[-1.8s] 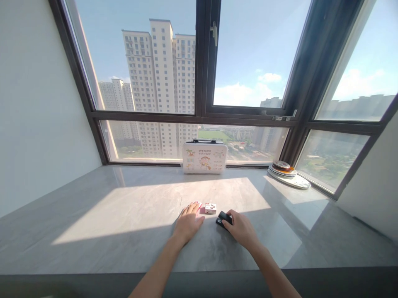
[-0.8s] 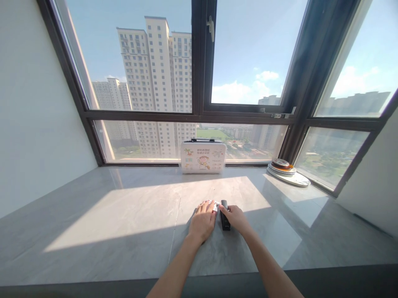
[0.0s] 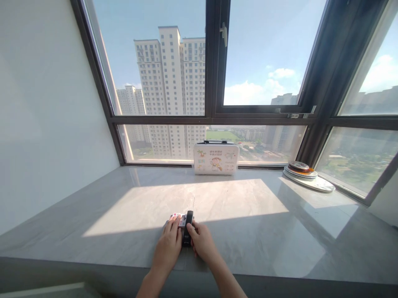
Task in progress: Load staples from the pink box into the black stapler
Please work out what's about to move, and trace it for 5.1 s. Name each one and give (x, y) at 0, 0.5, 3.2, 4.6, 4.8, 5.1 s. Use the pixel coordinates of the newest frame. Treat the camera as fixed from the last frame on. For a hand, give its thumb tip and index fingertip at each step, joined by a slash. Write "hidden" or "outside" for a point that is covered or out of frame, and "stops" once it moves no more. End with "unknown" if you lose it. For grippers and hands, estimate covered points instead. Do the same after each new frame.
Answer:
left hand: (179, 229)/(183, 215) (177, 226)/(181, 214) (242, 245)/(247, 245) unknown
right hand: (188, 224)/(187, 231) (185, 222)/(183, 232) (241, 226)/(235, 225) (230, 230)/(228, 217) stops

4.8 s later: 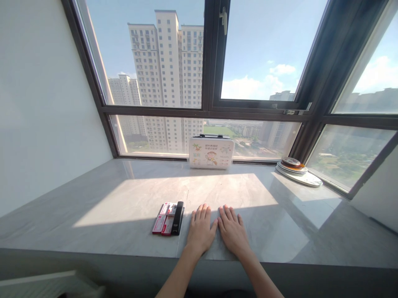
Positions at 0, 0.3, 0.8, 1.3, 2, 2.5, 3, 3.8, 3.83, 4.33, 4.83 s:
black stapler: (178, 218) (178, 218) (178, 218) (178, 218) (178, 218) (178, 218) (177, 219) (214, 213) (216, 212) (222, 212) (222, 212)
pink staple box: (167, 226) (167, 226) (167, 226) (167, 226) (167, 226) (167, 226) (167, 226) (167, 226) (167, 226) (186, 231) (205, 237)
right hand: (221, 220)/(220, 208) (221, 220)/(220, 208) (220, 220)/(220, 208) (220, 221)/(220, 209) (219, 220)/(220, 209) (220, 220)/(220, 208) (176, 212)/(182, 201) (220, 199)/(218, 194) (224, 197)/(222, 191) (254, 219)/(254, 214) (220, 226)/(220, 234)

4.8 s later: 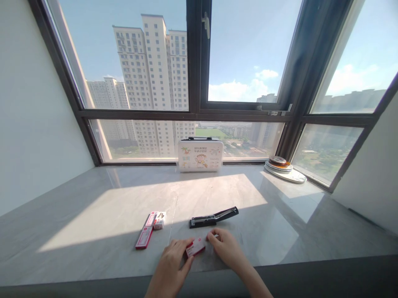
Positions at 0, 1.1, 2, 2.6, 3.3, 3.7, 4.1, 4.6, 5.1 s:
black stapler: (211, 219) (211, 219) (211, 219) (207, 222) (210, 222) (205, 223) (198, 224) (218, 220) (214, 233)
pink staple box: (195, 247) (202, 239) (213, 244) (211, 241) (211, 241) (211, 241) (211, 241) (215, 243) (199, 244)
left hand: (190, 256)/(196, 242) (202, 248)/(203, 233) (199, 235)/(200, 234) (196, 232)/(194, 226) (196, 232)/(194, 226) (196, 233)/(193, 227) (196, 232)/(193, 229) (207, 250)/(220, 236) (195, 257)/(201, 233)
right hand: (210, 234)/(210, 242) (210, 239)/(210, 240) (218, 246)/(217, 234) (200, 222)/(199, 224) (220, 221)/(222, 232) unknown

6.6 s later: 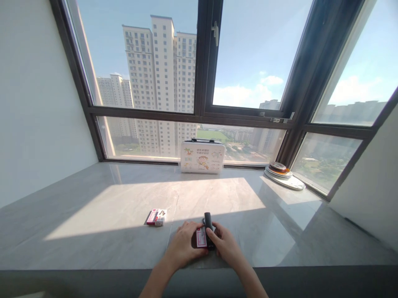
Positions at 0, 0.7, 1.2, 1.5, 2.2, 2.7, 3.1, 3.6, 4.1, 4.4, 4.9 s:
black stapler: (209, 230) (209, 230) (209, 231) (209, 230) (209, 231) (205, 230) (233, 218) (250, 215) stops
pink staple box: (200, 246) (200, 246) (200, 246) (200, 247) (200, 247) (197, 248) (227, 231) (244, 227) stops
pink staple box: (201, 238) (201, 241) (201, 241) (201, 242) (200, 243) (197, 244) (226, 227) (243, 222) stops
pink staple box: (152, 217) (149, 238) (195, 234) (201, 233) (200, 234) (196, 235) (226, 221) (244, 217) stops
small white printed box: (161, 217) (161, 217) (161, 217) (161, 217) (170, 218) (196, 220) (223, 211) (239, 207) stops
left hand: (207, 253)/(206, 227) (147, 248)/(145, 241) (196, 246)/(192, 223) (207, 251)/(204, 223) (170, 213)/(164, 226) (195, 216)/(191, 230) (221, 207)/(219, 216) (234, 204)/(231, 211) (196, 227)/(197, 216) (197, 232)/(197, 217) (197, 231)/(197, 217)
right hand: (209, 228)/(208, 224) (209, 228)/(208, 225) (209, 228)/(208, 222) (210, 228)/(208, 220) (203, 252)/(206, 232) (201, 253)/(201, 236) (229, 237)/(230, 229) (253, 228)/(252, 220) (219, 235)/(217, 234) (209, 231)/(209, 216) unknown

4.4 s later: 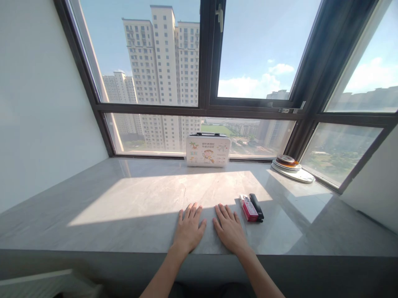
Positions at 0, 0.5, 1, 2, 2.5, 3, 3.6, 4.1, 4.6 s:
left hand: (204, 221)/(204, 208) (204, 220)/(204, 207) (204, 220)/(204, 207) (204, 221)/(204, 207) (204, 221)/(204, 208) (203, 221)/(203, 208) (202, 221)/(203, 208) (220, 251)/(215, 217) (227, 256)/(221, 213)

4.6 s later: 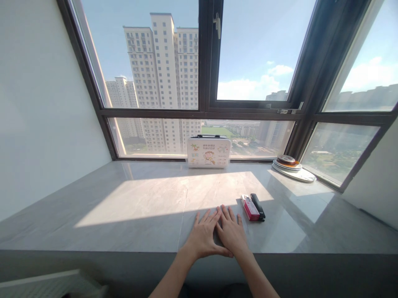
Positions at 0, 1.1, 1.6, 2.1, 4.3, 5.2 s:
black stapler: (257, 207) (257, 207) (257, 207) (257, 207) hidden (223, 217)
pink staple box: (252, 209) (252, 209) (252, 209) (252, 209) hidden (178, 219)

